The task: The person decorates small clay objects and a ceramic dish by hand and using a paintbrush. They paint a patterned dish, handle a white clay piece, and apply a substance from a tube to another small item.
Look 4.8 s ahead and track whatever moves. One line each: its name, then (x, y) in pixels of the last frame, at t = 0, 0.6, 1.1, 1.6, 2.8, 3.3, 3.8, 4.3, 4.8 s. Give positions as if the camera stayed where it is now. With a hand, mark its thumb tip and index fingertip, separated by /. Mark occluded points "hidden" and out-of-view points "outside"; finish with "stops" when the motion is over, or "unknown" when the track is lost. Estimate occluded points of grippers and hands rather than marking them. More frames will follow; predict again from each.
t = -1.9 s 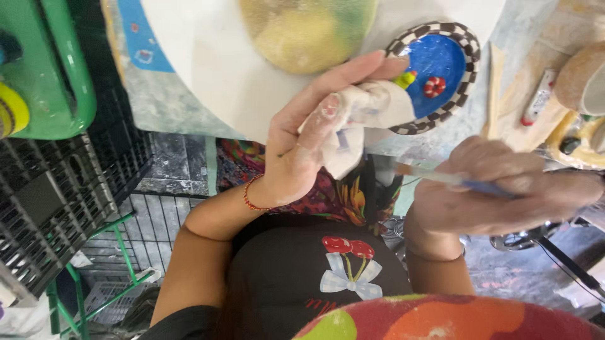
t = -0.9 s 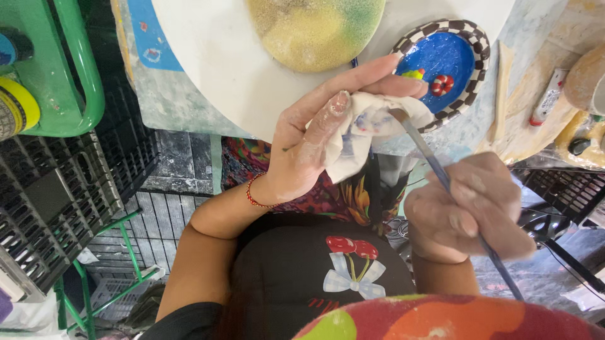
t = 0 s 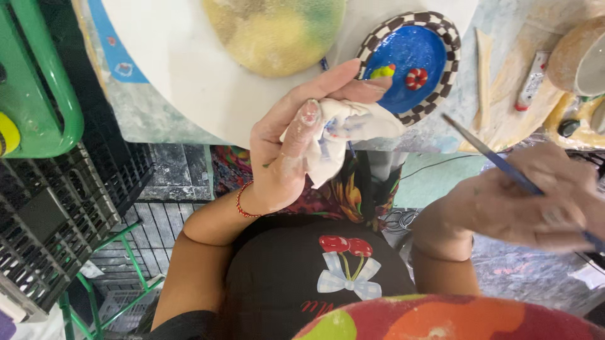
blue-handled flat paintbrush: (522, 178) (508, 172) (513, 154) (509, 158) (503, 157) (489, 164) (493, 163) (516, 148) (519, 165)
right hand: (565, 207)/(560, 181) (496, 166)/(501, 138) (530, 169)/(521, 132) (493, 161)/(509, 135) (508, 159)/(507, 136) (471, 155)/(479, 135) (494, 167)/(495, 141) (522, 128)/(565, 143) (525, 176)/(569, 173)

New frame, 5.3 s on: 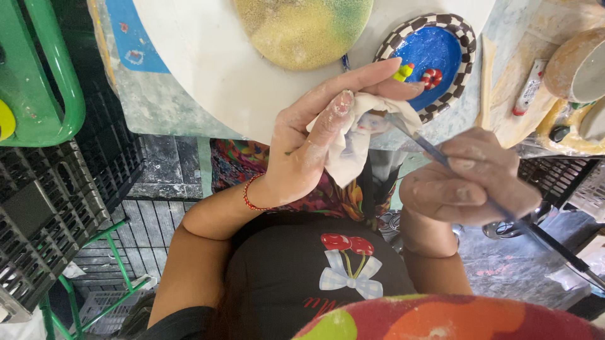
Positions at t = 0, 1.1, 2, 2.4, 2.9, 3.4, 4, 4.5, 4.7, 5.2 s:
blue-handled flat paintbrush: (487, 195) (515, 210) (445, 220) (427, 214) (406, 215) (513, 159) (514, 145) (467, 146) (453, 154) (458, 164)
crumpled paint-stained white tissue: (364, 127) (344, 151) (326, 145) (333, 150) stops
left hand: (342, 103)/(381, 75) (332, 106)/(379, 93) (297, 105)/(359, 60) (301, 128)/(360, 91) (305, 130)/(357, 109) (307, 121)/(333, 121) (307, 122)/(331, 124) stops
right hand: (479, 193)/(481, 168) (558, 259)/(514, 208) (482, 252)/(498, 225) (449, 241)/(483, 212) (409, 217)/(421, 204) (523, 170)/(537, 156) (507, 132)/(514, 123) (449, 120)/(463, 114) (434, 129)/(439, 123) (445, 146)/(447, 132)

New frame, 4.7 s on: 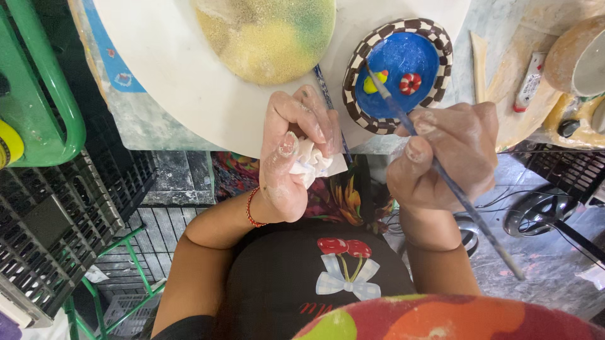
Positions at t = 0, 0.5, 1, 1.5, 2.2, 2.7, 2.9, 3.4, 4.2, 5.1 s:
blue-handled flat paintbrush: (435, 162) (442, 173) (477, 161) (484, 157) (505, 161) (472, 201) (469, 205) (451, 211) (475, 219) (491, 144)
crumpled paint-stained white tissue: (314, 161) (313, 160) (315, 159) (314, 160) (338, 147) (363, 119) (370, 112) (373, 117) (369, 122) (299, 121)
left hand: (286, 140)/(313, 139) (285, 139)/(311, 139) (285, 138)/(309, 138) (286, 139)/(308, 137) (312, 150)/(328, 121) (329, 131)/(344, 98) (332, 127)/(343, 85) (332, 131)/(346, 81) (333, 136)/(342, 85) (267, 129)/(270, 94)
right hand: (413, 139)/(422, 130) (426, 156)/(432, 139) (460, 143)/(464, 126) (469, 137)/(465, 128) (522, 176)/(526, 157) (491, 199)/(485, 185) (490, 204)/(481, 186) (463, 208)/(471, 202) (501, 228)/(575, 237) (465, 127)/(487, 119)

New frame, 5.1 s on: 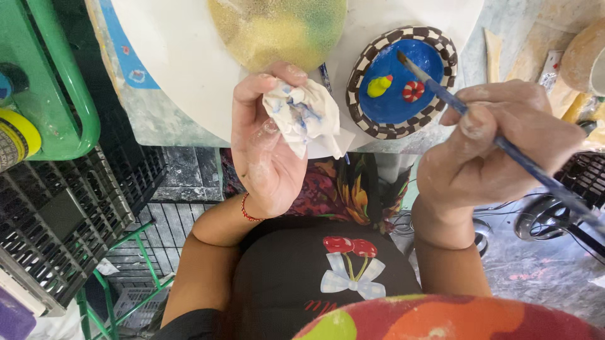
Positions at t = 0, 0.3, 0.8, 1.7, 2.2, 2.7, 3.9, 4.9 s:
blue-handled flat paintbrush: (501, 142) (465, 161) (453, 181) (484, 192) (484, 171) (458, 196) (491, 187) (501, 165)
right hand: (474, 123)/(498, 116) (433, 133)/(449, 126) (424, 147)/(425, 149) (480, 169)/(472, 160) (472, 153)/(474, 138) (438, 166)/(436, 163) (491, 167)/(492, 158) (523, 163)/(519, 153)

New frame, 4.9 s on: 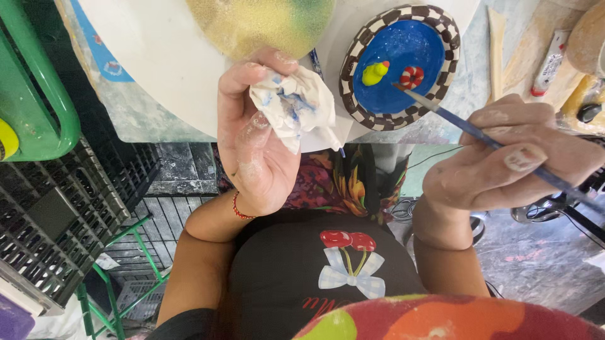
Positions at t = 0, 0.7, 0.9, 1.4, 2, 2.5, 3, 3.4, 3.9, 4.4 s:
blue-handled flat paintbrush: (501, 148) (510, 132) (510, 143) (499, 129) (501, 121) (502, 128) (508, 124) (496, 143) (493, 148) (499, 145)
right hand: (525, 145)/(521, 135) (545, 146)/(552, 129) (548, 145)/(551, 122) (522, 119)/(507, 108) (544, 113)/(525, 104) (513, 124)/(510, 111) (521, 136)/(555, 113) (496, 145)/(569, 120) (491, 143)/(537, 122) (499, 133)/(506, 127)

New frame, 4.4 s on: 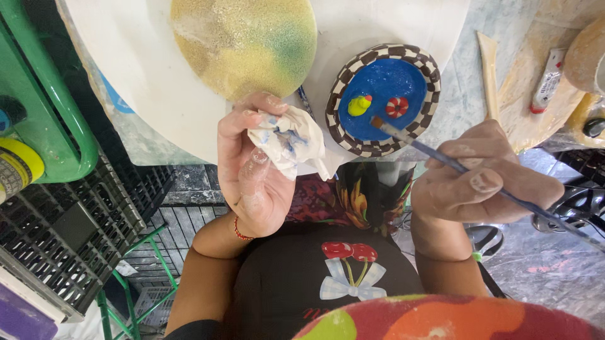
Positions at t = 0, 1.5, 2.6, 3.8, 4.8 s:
blue-handled flat paintbrush: (487, 182) (477, 195) (435, 223) (457, 240) (595, 295)
crumpled paint-stained white tissue: (288, 140) (285, 136) (323, 131) (323, 147) (414, 292)
left hand: (262, 154)/(263, 124) (259, 151)/(260, 122) (303, 154)/(280, 100) (299, 157)/(289, 121) (383, 325)/(408, 240)
right hand: (485, 172)/(495, 163) (471, 175)/(484, 170) (455, 223)/(457, 206) (463, 240)/(490, 218) (486, 268)/(546, 304)

